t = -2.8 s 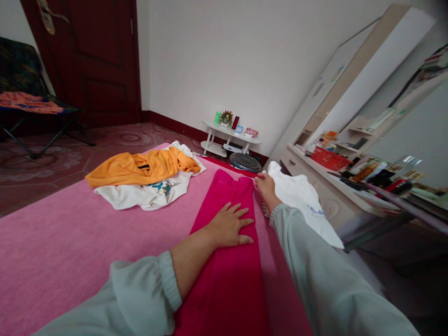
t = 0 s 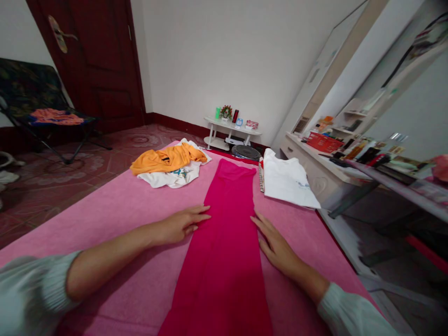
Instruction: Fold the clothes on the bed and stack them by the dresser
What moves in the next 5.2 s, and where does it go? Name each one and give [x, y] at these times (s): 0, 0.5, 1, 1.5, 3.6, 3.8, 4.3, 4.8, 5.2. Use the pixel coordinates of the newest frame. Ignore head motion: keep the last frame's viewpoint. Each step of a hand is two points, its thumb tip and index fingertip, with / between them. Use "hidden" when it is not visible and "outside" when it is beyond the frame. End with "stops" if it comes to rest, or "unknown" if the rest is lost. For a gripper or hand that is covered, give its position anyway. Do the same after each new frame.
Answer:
magenta buttoned shirt: [226, 238] [228, 239] [233, 221] [228, 219] [216, 183] [224, 219] [229, 228] [226, 222] [228, 224]
right hand: [261, 237]/[251, 218] [267, 320]/[245, 294] [256, 202]/[249, 194] [253, 196]/[250, 192] [247, 176]/[245, 177] [259, 206]/[259, 203] [232, 188]/[226, 185] [219, 172]/[218, 174] [220, 172]/[220, 172]

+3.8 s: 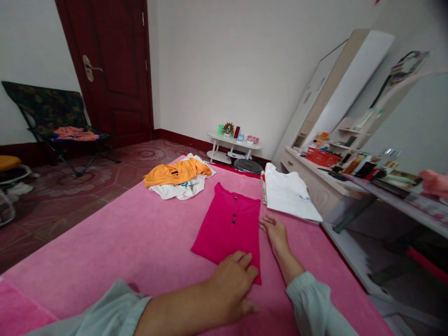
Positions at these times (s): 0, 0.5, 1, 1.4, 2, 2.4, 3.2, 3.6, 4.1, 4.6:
magenta buttoned shirt: [230, 229] [234, 239] [230, 232] [232, 234] [236, 235] [232, 233] [255, 238] [257, 233] [301, 176] [288, 193]
left hand: [261, 306]/[257, 275] [225, 226]/[224, 212] [225, 228]/[219, 213] [225, 229]/[218, 214] [222, 229]/[217, 214] [213, 221]/[205, 213] [264, 220]/[258, 228] [228, 199]/[229, 203] [228, 206]/[232, 207] [230, 205]/[231, 209]
right hand: [262, 218]/[262, 214] [237, 199]/[230, 196] [223, 185]/[223, 187] [224, 184]/[224, 184] [229, 185]/[230, 183] [258, 226]/[258, 229] [263, 216]/[261, 212] [260, 221]/[261, 205] [301, 173]/[302, 160] [298, 191]/[300, 191]

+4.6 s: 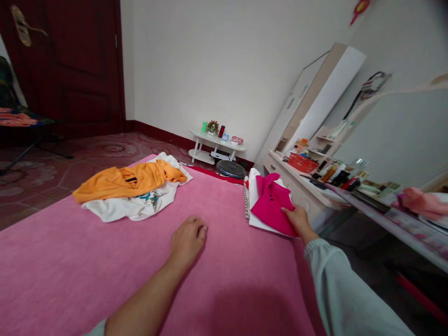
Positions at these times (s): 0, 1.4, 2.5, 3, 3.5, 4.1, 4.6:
magenta buttoned shirt: [273, 205] [275, 205] [281, 210] stops
orange shirt with black trim: [130, 180] [130, 180] [138, 178] [140, 176] [171, 267] [167, 258] [193, 267]
left hand: [205, 226]/[206, 231] [203, 227]/[206, 230] [132, 195]/[140, 183] [131, 189]/[130, 182] outside/[220, 333] outside [187, 285]/[203, 263]
right hand: [284, 203]/[286, 203] [261, 186]/[263, 181] [202, 249]/[195, 242] [204, 247]/[195, 244] [239, 233]/[229, 227] [212, 243]/[211, 243] [251, 235]/[250, 234]

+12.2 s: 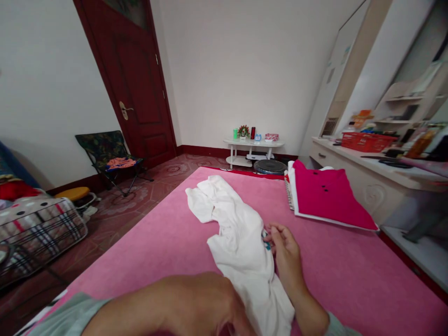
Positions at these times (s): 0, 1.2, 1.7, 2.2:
white T-shirt with teal print: [238, 243] [271, 249] [264, 264] [256, 282]
left hand: outside [234, 245]/[247, 235] unknown
right hand: [274, 228]/[269, 226] [407, 327]/[395, 296] unknown

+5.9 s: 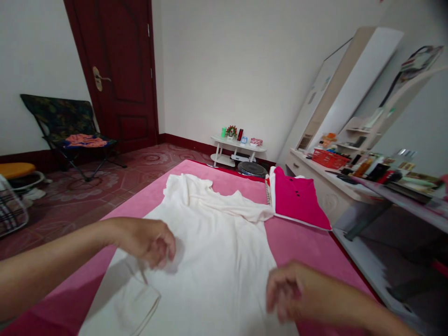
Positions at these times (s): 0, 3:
right hand: [279, 304]/[278, 304] [254, 311]/[243, 298]

